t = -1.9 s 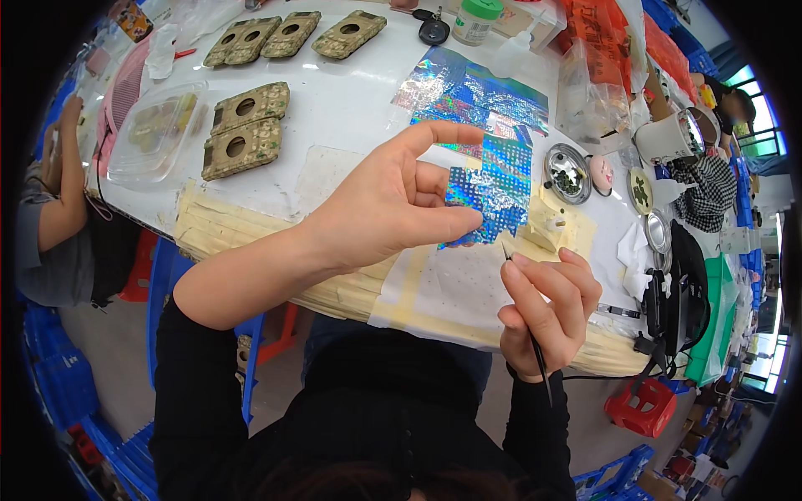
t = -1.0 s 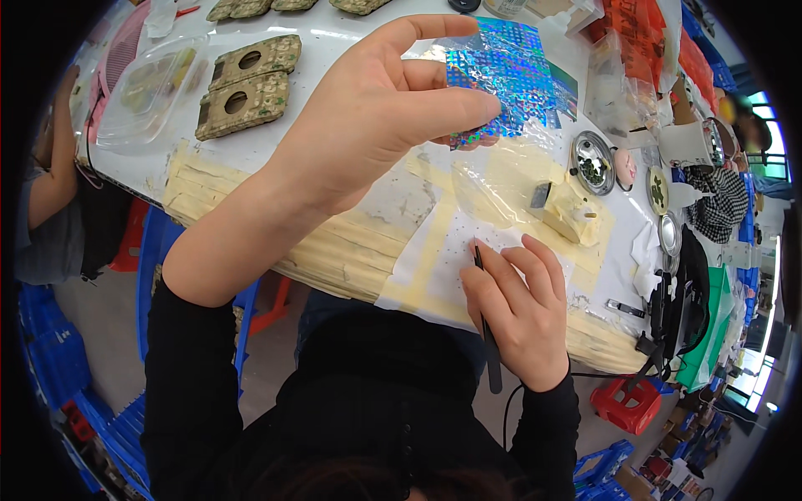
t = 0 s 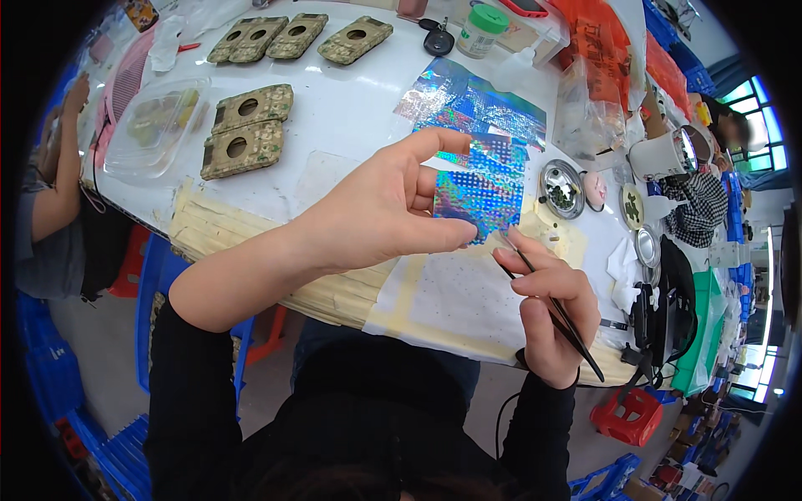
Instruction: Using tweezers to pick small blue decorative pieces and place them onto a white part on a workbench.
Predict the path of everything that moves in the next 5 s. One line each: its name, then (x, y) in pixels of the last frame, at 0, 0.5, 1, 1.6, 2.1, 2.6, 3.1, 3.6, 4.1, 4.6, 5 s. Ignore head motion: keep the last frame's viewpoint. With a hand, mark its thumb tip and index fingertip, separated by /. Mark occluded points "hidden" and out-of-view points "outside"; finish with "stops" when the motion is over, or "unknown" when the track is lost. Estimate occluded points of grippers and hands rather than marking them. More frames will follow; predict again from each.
blue holographic dotted sticker sheet: (486, 193) (488, 202) (487, 205) (486, 206) (487, 211) (509, 207) (516, 202) (518, 202) (521, 201) (466, 227) (466, 226)
black tweezers: (559, 317) (543, 322) (549, 319) (546, 320) (552, 317) (568, 310) (572, 311) (570, 312) (565, 315) (538, 322) (539, 318)
left hand: (470, 238)/(473, 154) (472, 244)/(474, 162) (473, 240)/(477, 164) (468, 248)/(476, 163) (465, 240)/(478, 161) (465, 227)/(472, 142) (470, 216)/(467, 135) (469, 218)/(469, 135) (467, 219)/(473, 132) (471, 207)/(472, 125) (466, 196)/(467, 125)
right hand: (511, 297)/(513, 285) (497, 287)/(502, 272) (503, 288)/(509, 271) (502, 289)/(508, 272) (508, 288)/(511, 270) (535, 283)/(538, 265) (539, 279)/(542, 264) (538, 281)/(540, 263) (534, 283)/(539, 267) (495, 296)/(495, 282) (496, 293)/(498, 278)

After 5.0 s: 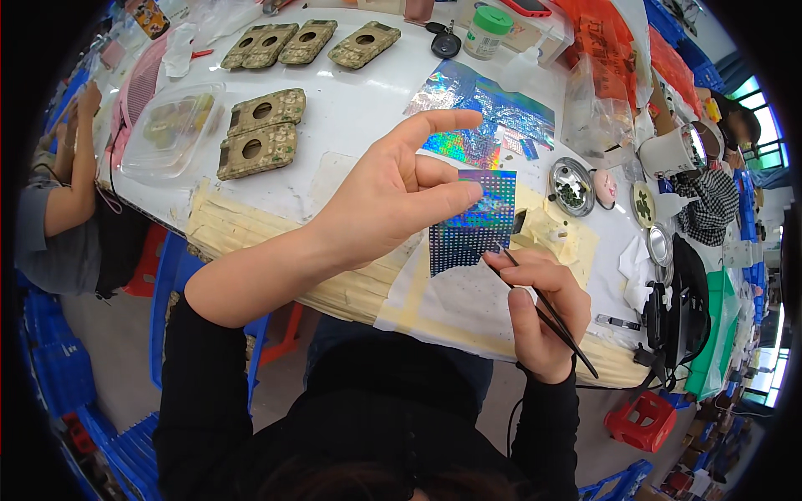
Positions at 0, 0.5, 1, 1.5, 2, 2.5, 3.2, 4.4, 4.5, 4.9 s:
blue holographic dotted sticker sheet: (474, 222) (477, 223) (464, 290) (465, 286) (465, 283) (470, 287) (471, 283) (459, 273) (452, 240) (451, 221)
black tweezers: (548, 313) (554, 312) (549, 323) (547, 320) (546, 319) (553, 321) (544, 324) (562, 321) (554, 332) (517, 339)
left hand: (473, 192)/(474, 124) (466, 182)/(461, 114) (476, 254)/(490, 178) (477, 253)/(491, 175) (474, 254)/(493, 171) (483, 251)/(494, 175) (486, 247)/(493, 171) (474, 237)/(489, 164) (462, 205)/(476, 133) (453, 175)/(462, 106)
right hand: (505, 289)/(506, 273) (517, 292)/(516, 275) (506, 290)/(508, 277) (508, 286)/(507, 273) (506, 281)/(506, 269) (507, 286)/(513, 271) (487, 321)/(510, 265) (513, 320)/(528, 269) (508, 320)/(524, 277) (491, 313)/(490, 296)

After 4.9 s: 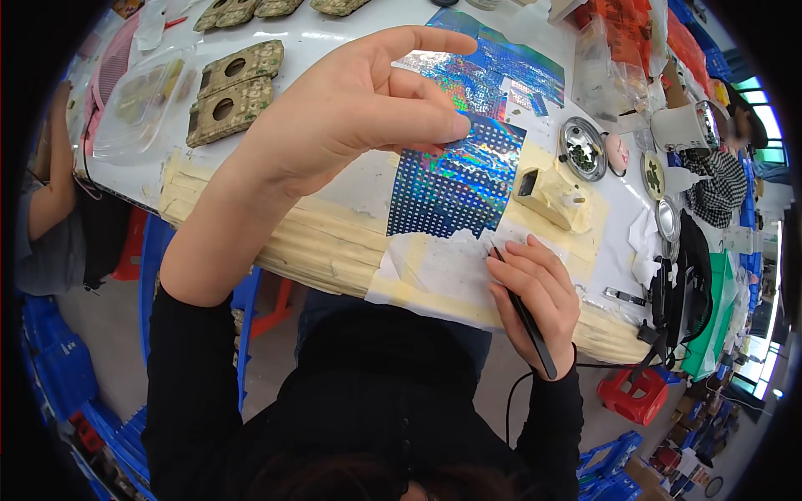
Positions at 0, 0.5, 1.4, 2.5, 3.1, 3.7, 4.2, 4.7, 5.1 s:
blue holographic dotted sticker sheet: (455, 179) (455, 202) (458, 249) (453, 242) stops
black tweezers: (524, 313) (560, 324) (538, 307) (512, 321) stops
left hand: (459, 124)/(468, 50) (470, 153)/(483, 73) (477, 217)/(498, 131) (485, 203)/(493, 133) stops
right hand: (495, 283)/(495, 265) (527, 287)/(534, 276) (497, 261)/(505, 251) (472, 275)/(487, 242) (469, 278)/(482, 244) (470, 284)/(483, 248) (467, 284)/(484, 247) (469, 283)/(484, 244) (470, 290)/(485, 252)

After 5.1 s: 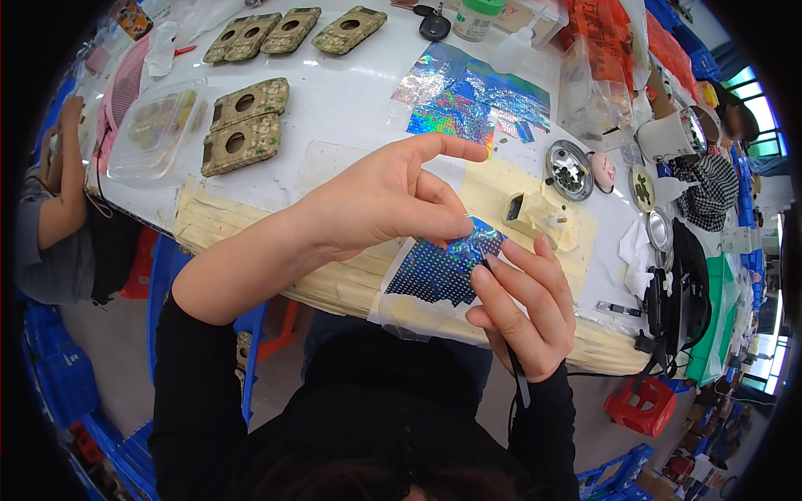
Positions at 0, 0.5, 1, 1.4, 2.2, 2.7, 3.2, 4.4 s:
blue holographic dotted sticker sheet: (444, 263) (444, 217) (443, 217) (450, 277) stops
black tweezers: (506, 334) (516, 333) (501, 341) (609, 343) (531, 325) (530, 326) (534, 327) (527, 328)
left hand: (469, 229)/(479, 161) (453, 172)/(461, 106) (453, 172)/(458, 105) (465, 244)/(486, 164) (466, 247)/(482, 171) (468, 248)/(486, 166) (472, 246)/(488, 169) (476, 241)/(489, 166)
right hand: (462, 308)/(474, 272) (491, 300)/(491, 282) (496, 314)/(491, 293) (580, 314)/(594, 298) (490, 287)/(497, 272) (491, 283)/(499, 270) (490, 287)/(504, 273) (483, 287)/(504, 269)

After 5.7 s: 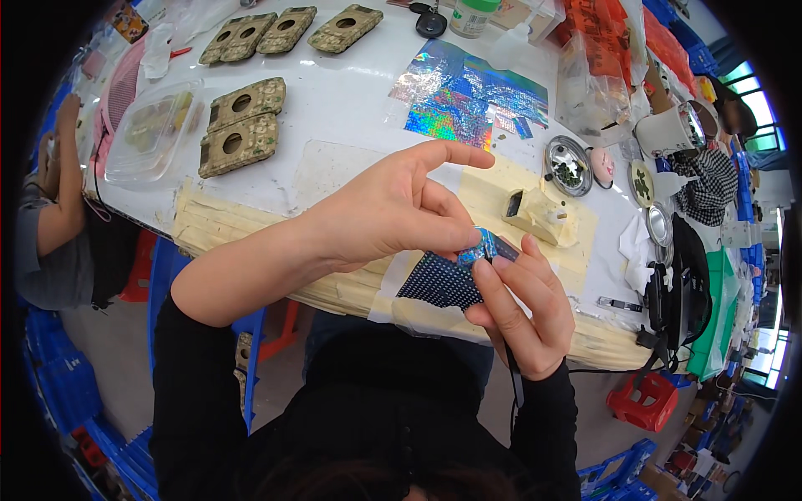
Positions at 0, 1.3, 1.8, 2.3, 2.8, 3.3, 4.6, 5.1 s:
blue holographic dotted sticker sheet: (454, 272) (465, 278) (444, 250) (427, 179) (429, 202) (453, 270) (455, 274) (459, 277)
black tweezers: (505, 334) (565, 281) (562, 296) (492, 340) (519, 345) (533, 320) (521, 316) (524, 317)
left hand: (476, 240)/(486, 166) (477, 252)/(492, 174) (461, 210)/(474, 133) (421, 109)/(430, 67) (438, 153)/(447, 88) (461, 242)/(485, 160) (456, 236)/(483, 155) (466, 236)/(484, 162)
right hand: (460, 306)/(474, 268) (563, 267)/(503, 249) (554, 295)/(520, 257) (467, 309)/(462, 293) (492, 311)/(492, 300) (486, 287)/(493, 265) (483, 281)/(482, 261) (478, 286)/(487, 262)

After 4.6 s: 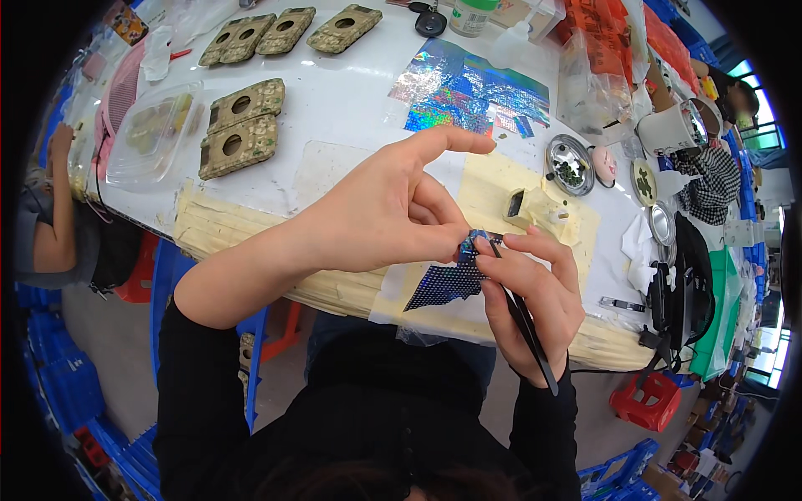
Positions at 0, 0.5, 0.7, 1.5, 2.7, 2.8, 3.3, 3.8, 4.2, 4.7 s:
blue holographic dotted sticker sheet: (455, 274) (459, 277) (463, 278) (460, 266) (466, 268) (467, 269) (463, 270) (463, 271) (469, 264) (448, 236)
black tweezers: (521, 317) (525, 317) (533, 321) (526, 320) (516, 326) (513, 326) (502, 332) (511, 340) (517, 345) (520, 333)
left hand: (456, 236)/(483, 155) (466, 236)/(484, 161) (470, 237)/(486, 160) (461, 236)/(486, 149) (470, 229)/(483, 154) (471, 230)/(483, 156) (472, 231)/(482, 159) (472, 234)/(484, 159) (470, 228)/(479, 153) (447, 178)/(457, 106)
right hand: (483, 282)/(482, 262) (479, 286)/(487, 263) (482, 291)/(493, 268) (483, 283)/(488, 262) (471, 286)/(494, 251) (469, 289)/(493, 252) (465, 292)/(480, 258) unknown

